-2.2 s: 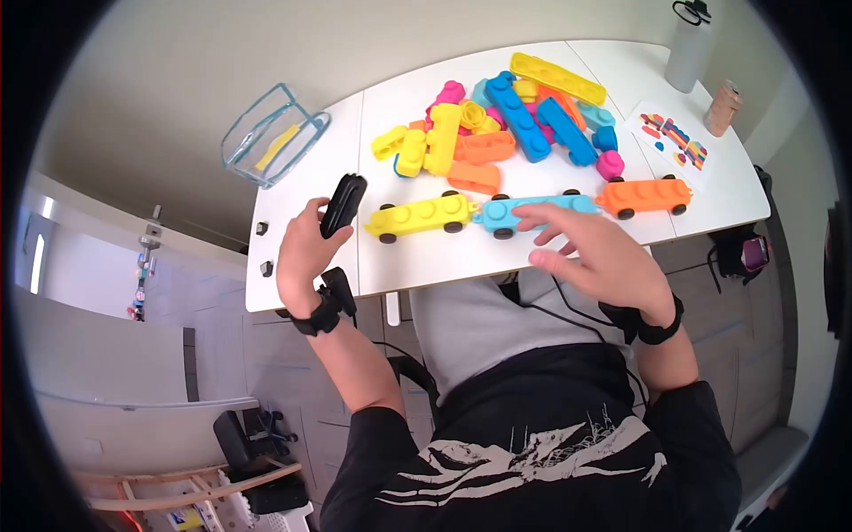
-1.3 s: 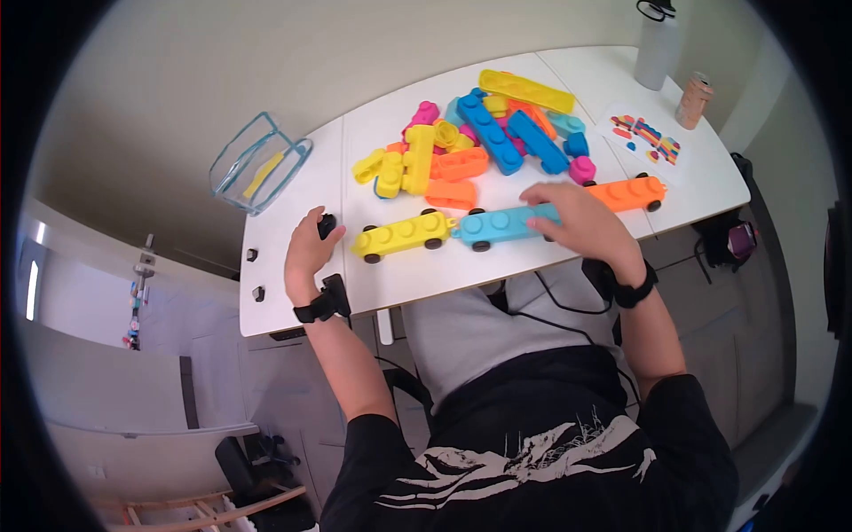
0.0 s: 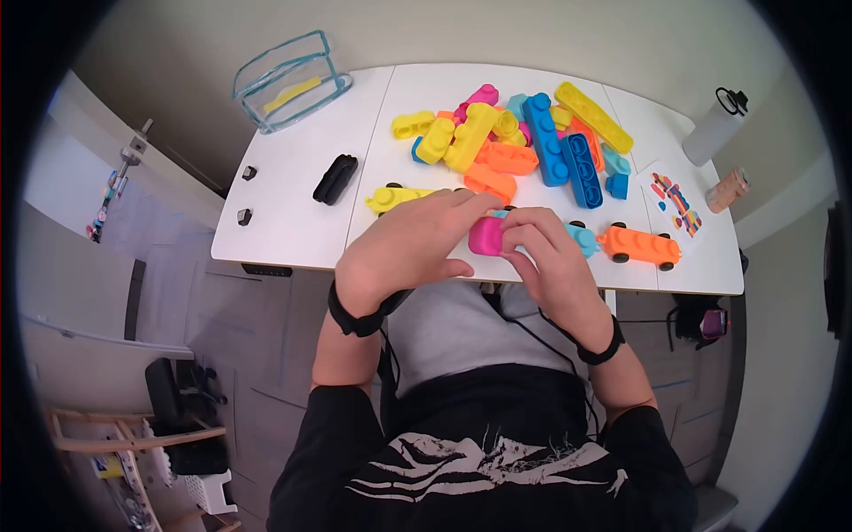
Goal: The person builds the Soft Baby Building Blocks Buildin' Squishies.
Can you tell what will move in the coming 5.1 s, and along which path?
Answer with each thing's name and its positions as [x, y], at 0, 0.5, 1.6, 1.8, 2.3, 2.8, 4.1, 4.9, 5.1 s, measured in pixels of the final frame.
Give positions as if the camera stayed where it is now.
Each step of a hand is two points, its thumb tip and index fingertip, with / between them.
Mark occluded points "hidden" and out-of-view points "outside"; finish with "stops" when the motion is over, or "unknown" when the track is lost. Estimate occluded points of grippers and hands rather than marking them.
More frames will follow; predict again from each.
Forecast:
small pink block: [487, 237] [385, 181] [383, 192] [381, 193] [390, 196] stops
long pink block: [481, 98] [481, 98] [481, 98] [481, 98] [481, 98] [481, 98] [482, 73] [454, 191] [448, 193]
yellow wheeled train base: [403, 199] [403, 199] [423, 204] [425, 202] [436, 208] stops
left hand: [468, 264]/[492, 205] [390, 191]/[390, 159] [375, 204]/[381, 175] [378, 202]/[383, 172] [405, 192]/[410, 154] [483, 116]/[486, 90] [476, 72]/[468, 61] [435, 185]/[447, 173] [429, 191]/[440, 175]
right hand: [507, 253]/[505, 236] [471, 236]/[458, 201] [460, 222]/[453, 202] [463, 221]/[454, 199] [599, 288]/[573, 227] [680, 234]/[697, 177] [711, 242]/[714, 212] [679, 243]/[680, 202] [677, 245]/[679, 204]

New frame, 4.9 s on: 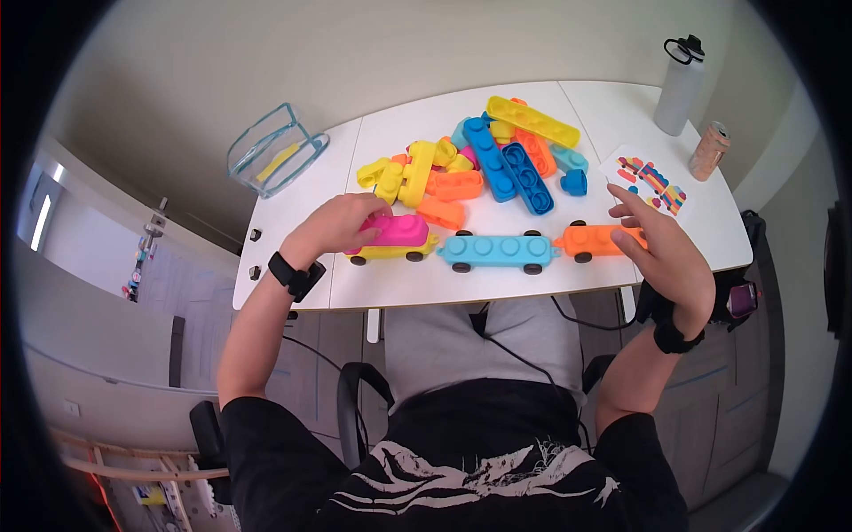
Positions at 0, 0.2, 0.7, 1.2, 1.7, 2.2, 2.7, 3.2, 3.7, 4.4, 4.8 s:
small yellow block: [443, 152] [443, 152] [443, 152] [443, 152] [443, 152] [443, 152] [443, 152] [439, 148] [434, 143] [357, 214] [358, 221]
left hand: [374, 229]/[385, 216] [375, 234]/[383, 218] [388, 242]/[392, 215] [387, 236]/[395, 212] [394, 235]/[396, 212] [360, 171]/[368, 149] [404, 159]/[406, 148] [438, 165]/[449, 140] [428, 155]/[438, 128] [353, 228]/[361, 194] [352, 233]/[359, 202]
right hand: [613, 230]/[611, 184] [612, 232]/[610, 187] [660, 222]/[660, 179] [653, 221]/[652, 178] [649, 223]/[648, 179] [663, 212]/[663, 181] [649, 210]/[649, 178] [642, 214]/[644, 180] [641, 208]/[643, 176] [544, 239]/[540, 204] [547, 237]/[542, 203]

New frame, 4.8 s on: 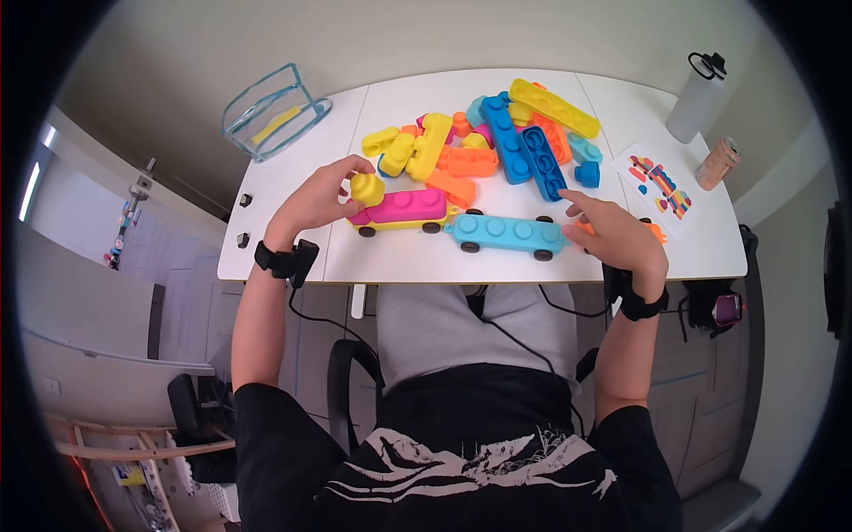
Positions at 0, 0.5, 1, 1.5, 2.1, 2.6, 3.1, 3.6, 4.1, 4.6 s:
small yellow block: [366, 189] [379, 198] [389, 199] stops
light blue two-stud block: [475, 110] [475, 110] [475, 110] [475, 110] [473, 117] [467, 94] [488, 84] [482, 211] [461, 213] [404, 188]
left hand: [359, 201]/[369, 169] [369, 212]/[381, 184] [376, 203]/[383, 169] [439, 105]/[442, 96] [475, 109]/[464, 106] [461, 97]/[459, 70] [466, 87]/[468, 63] [443, 197]/[467, 176] [444, 232]/[465, 190] [397, 200]/[402, 169]
right hand: [566, 225]/[561, 190] [566, 224]/[565, 189] [567, 226]/[565, 187] [574, 224]/[573, 189] [594, 219]/[591, 179] [595, 220]/[592, 180] [579, 215]/[578, 172] [509, 226]/[507, 176] [483, 220]/[492, 185] [527, 227]/[530, 183]

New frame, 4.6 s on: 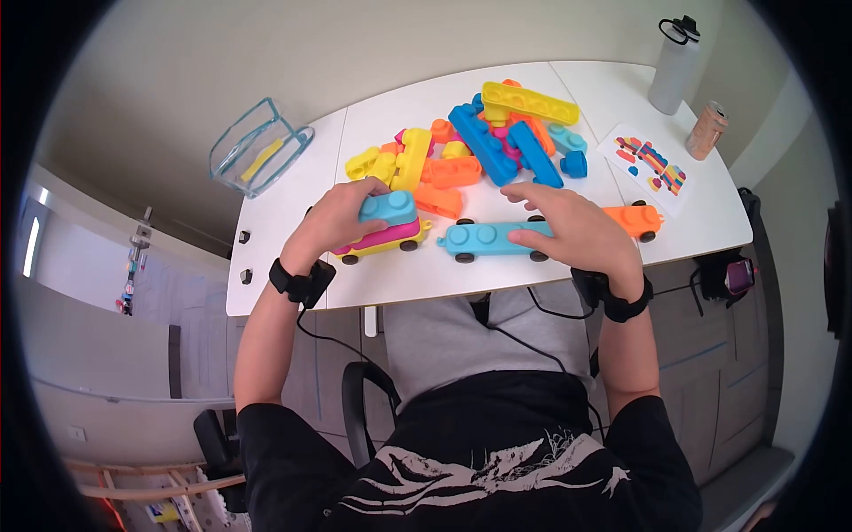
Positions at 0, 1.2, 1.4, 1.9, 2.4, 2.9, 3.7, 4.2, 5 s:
light blue two-stud block: [387, 209] [387, 215] [375, 222] stops
yellow three-stud block: [411, 158] [411, 158] [411, 158] [422, 151] [396, 123] [400, 140] [390, 146] [383, 151] [383, 151]
small orange block: hidden hidden hidden hidden [428, 166] [428, 166] [427, 159] [363, 197] [345, 220]
left hand: [382, 222]/[383, 191] [373, 230]/[378, 196] [389, 179]/[392, 155] [427, 148]/[419, 120] [399, 120]/[403, 90] [401, 140]/[403, 113] [418, 158]/[420, 146] [348, 192]/[351, 177] [370, 168]/[377, 149]
right hand: [511, 233]/[509, 187] [520, 249]/[513, 206] [531, 239]/[522, 198] [546, 231]/[539, 190] [551, 235]/[544, 191] [548, 238]/[539, 193] [541, 241]/[534, 195] [540, 245]/[531, 199] [531, 252]/[522, 205]

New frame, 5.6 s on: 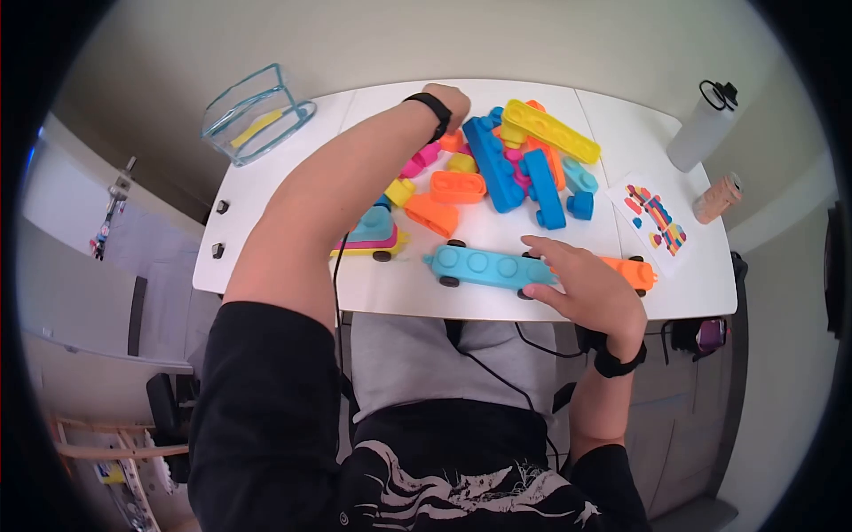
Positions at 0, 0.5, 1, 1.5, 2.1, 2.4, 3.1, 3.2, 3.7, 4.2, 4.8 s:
long pink block: [369, 243] [369, 243] [369, 243] [369, 243] [369, 243] [369, 243] [317, 250] [313, 251] [296, 255] stops
light blue two-stud block: [373, 225] [373, 225] [373, 225] [373, 225] [373, 225] [373, 225] [321, 238] [317, 239] [302, 241] stops
small orange block: [332, 224] [332, 224] [332, 224] [332, 224] [332, 224] [332, 224] [291, 223] [287, 222] hidden hidden [274, 224]
small orange block: [453, 140] [447, 109] [381, 178] [366, 211] [345, 209] [349, 217] [316, 221] [313, 221] [299, 222] stops
yellow wheeled train base: [365, 253] [365, 253] [365, 253] [365, 253] [365, 253] [365, 253] [316, 259] [312, 261] [288, 268] stops
light blue wheeled train base: [490, 267] [492, 267] [488, 273] [480, 272] [487, 270] [486, 271] [486, 269] [484, 269] [462, 265] [463, 262] [475, 263]
left hand: [445, 131]/[446, 117] [433, 97]/[437, 90] [364, 171]/[368, 146] [352, 200]/[353, 180] [341, 204]/[334, 187] [343, 211]/[336, 196] [308, 219]/[306, 203] [304, 221]/[302, 204] [312, 208]/[314, 184] [416, 190]/[426, 175] [561, 179]/[562, 178]
right hand: [527, 288]/[528, 238] [523, 290]/[524, 242] [503, 304]/[500, 256] [494, 307]/[496, 259] [507, 299]/[505, 251] [504, 301]/[502, 252] [502, 300]/[502, 257] [502, 299]/[501, 254] [482, 298]/[481, 258] [482, 293]/[479, 253] [495, 300]/[493, 256]

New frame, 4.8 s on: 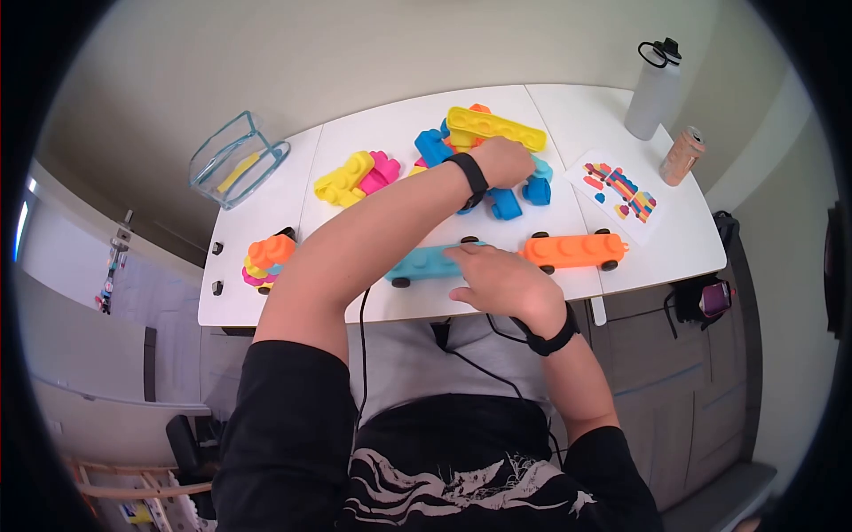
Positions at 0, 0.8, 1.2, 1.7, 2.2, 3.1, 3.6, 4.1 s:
long orange block: [504, 158] [514, 159] [505, 136] [448, 150] [423, 227] [427, 254] [436, 258] [436, 259]
long yellow block: [497, 128] [477, 111] [479, 122] [481, 135] stops
left hand: [513, 171]/[515, 170] [496, 150]/[518, 148] [480, 127]/[512, 110] [385, 157]/[402, 113] [364, 249]/[365, 202] [385, 274]/[395, 235] [345, 236]/[352, 197] [340, 234]/[339, 212]
right hand: [457, 291]/[450, 252] [460, 289]/[453, 248] [459, 285]/[449, 239] [547, 169]/[572, 138] [475, 230]/[481, 198] [477, 259]/[475, 230] [487, 256]/[485, 229] [488, 260]/[483, 233]

